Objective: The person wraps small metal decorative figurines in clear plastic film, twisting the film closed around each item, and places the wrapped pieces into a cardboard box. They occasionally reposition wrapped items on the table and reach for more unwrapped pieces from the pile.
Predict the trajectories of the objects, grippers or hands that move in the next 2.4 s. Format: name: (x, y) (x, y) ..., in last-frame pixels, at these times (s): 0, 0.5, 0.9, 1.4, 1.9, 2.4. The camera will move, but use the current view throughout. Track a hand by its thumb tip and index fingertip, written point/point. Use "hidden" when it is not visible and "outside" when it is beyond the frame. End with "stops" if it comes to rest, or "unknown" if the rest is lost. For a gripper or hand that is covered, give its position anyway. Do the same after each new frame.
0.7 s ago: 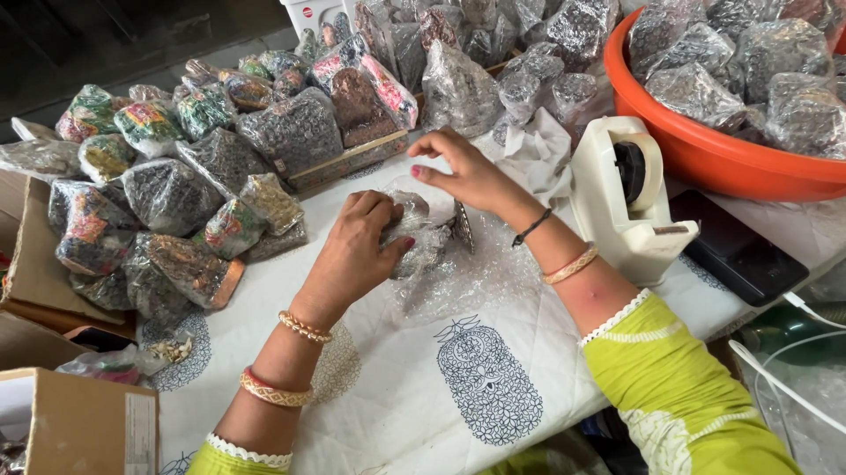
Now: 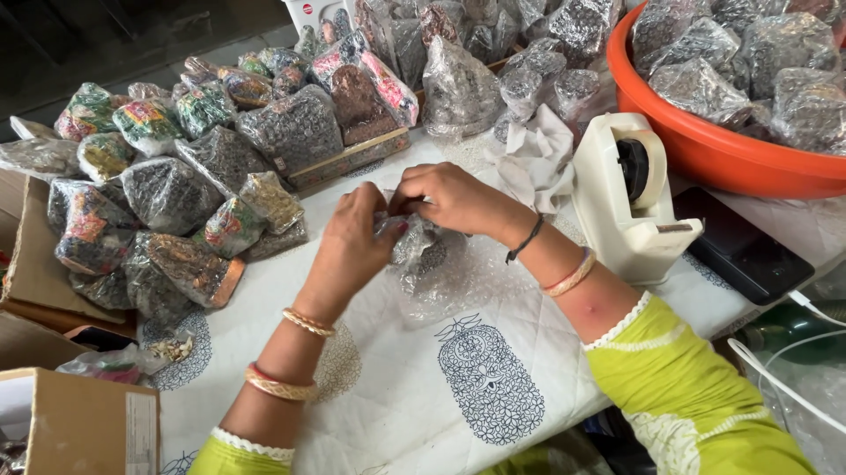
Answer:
clear plastic film sheet: (444, 274) (443, 273) (443, 272) (432, 267) (432, 268) (413, 262)
left hand: (407, 230)/(386, 209) (413, 239)/(391, 204) (417, 239)/(386, 186) (406, 237)/(387, 187) (414, 230)/(402, 194) (409, 223)/(397, 192)
right hand: (413, 208)/(397, 204) (399, 190)/(396, 180) (409, 200)/(402, 193) (412, 236)/(408, 206) (414, 230)/(406, 199) (437, 318)/(399, 292)

